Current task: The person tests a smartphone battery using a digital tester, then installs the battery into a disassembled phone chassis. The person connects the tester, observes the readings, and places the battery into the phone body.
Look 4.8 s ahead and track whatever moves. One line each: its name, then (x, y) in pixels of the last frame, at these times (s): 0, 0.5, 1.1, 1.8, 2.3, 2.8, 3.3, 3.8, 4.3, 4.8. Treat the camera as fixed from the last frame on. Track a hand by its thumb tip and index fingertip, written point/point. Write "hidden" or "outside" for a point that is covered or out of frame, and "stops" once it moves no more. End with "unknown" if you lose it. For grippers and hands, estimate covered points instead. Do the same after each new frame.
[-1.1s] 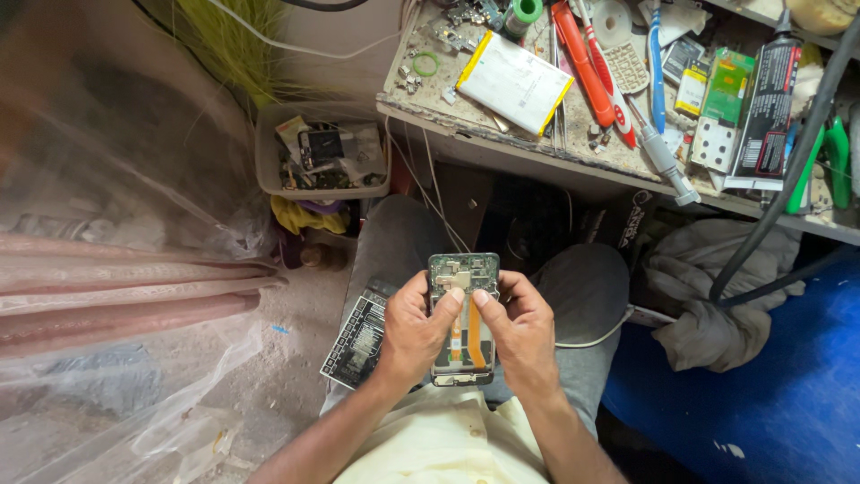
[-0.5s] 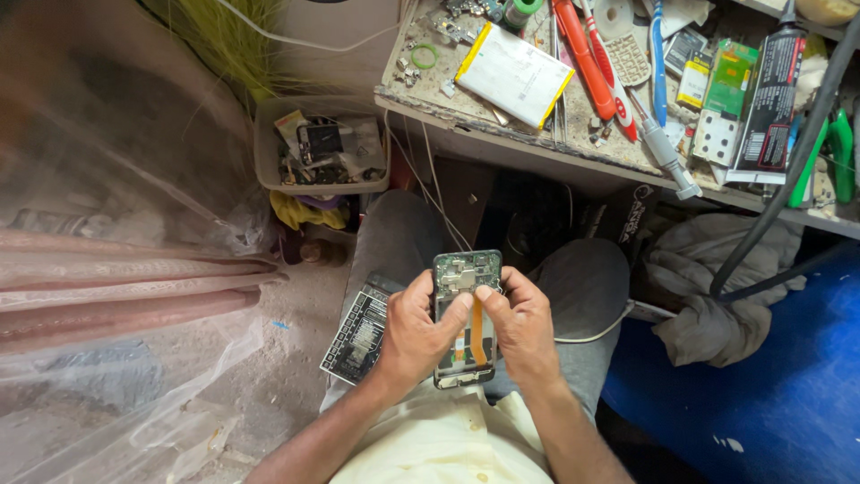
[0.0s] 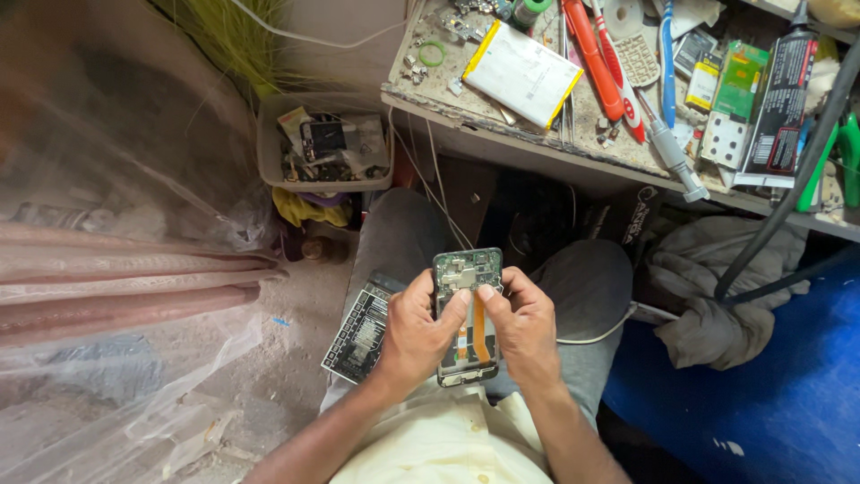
disassembled smartphone chassis: (468, 316) (465, 317) (395, 309) (393, 299) (434, 269) (444, 271) (445, 275) (448, 279) (436, 268) (442, 278)
white phone battery with yellow edges: (521, 74) (521, 74) (521, 74) (608, 33) (526, 303) (458, 289) (454, 294) (459, 295) (446, 284) (450, 296)
left hand: (466, 294)/(466, 282) (464, 293)/(464, 283) (378, 271)/(391, 259) (375, 269)/(383, 243) (412, 254)/(418, 218) (426, 278)/(430, 227) (427, 271)/(429, 227) (433, 271)/(434, 237) (424, 261)/(416, 229) (438, 277)/(427, 242)
right hand: (484, 290)/(480, 286) (477, 287)/(471, 286) (529, 118)/(559, 66) (639, 36)/(621, 25) (547, 310)/(519, 268) (438, 323)/(455, 277) (435, 335)/(468, 280) (488, 303)/(493, 265) (477, 309)/(478, 266) (477, 268)/(479, 243)

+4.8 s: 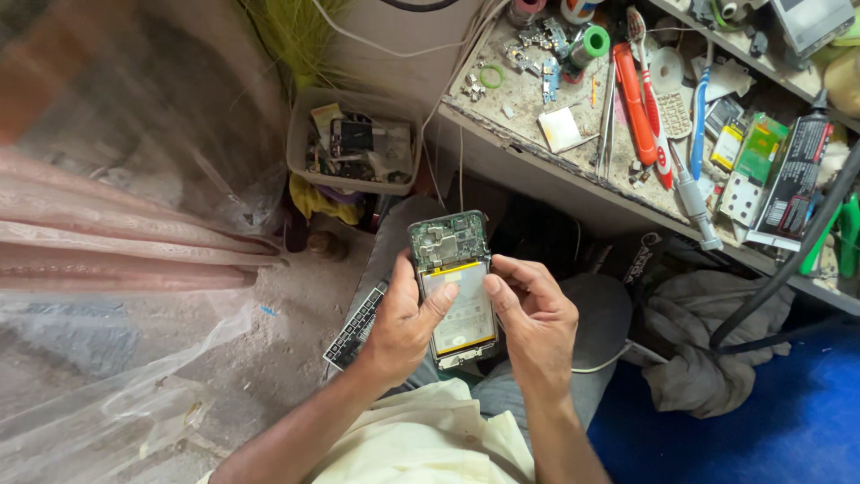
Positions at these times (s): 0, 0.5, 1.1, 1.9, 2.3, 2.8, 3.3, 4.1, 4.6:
disassembled smartphone chassis: (456, 289) (453, 294) (452, 295) (454, 302) (455, 301) (454, 301) (435, 292) (452, 325) (453, 326)
white phone battery with yellow edges: (460, 308) (456, 313) (453, 317) (453, 323) (454, 322) (453, 323) (442, 312) (456, 345) (455, 344)
left hand: (453, 288)/(445, 253) (451, 296)/(437, 257) (451, 302)/(439, 264) (450, 306)/(446, 268) (450, 306)/(446, 268) (450, 307)/(445, 273) (431, 288)/(422, 253) (453, 292)/(459, 269) (458, 293)/(463, 269)
right hand: (490, 285)/(495, 261) (480, 280)/(485, 270) (475, 279)/(484, 252) (481, 286)/(485, 264) (485, 282)/(484, 264) (479, 281)/(478, 267) (449, 298)/(466, 270) (463, 304)/(469, 293) (460, 306)/(475, 292)

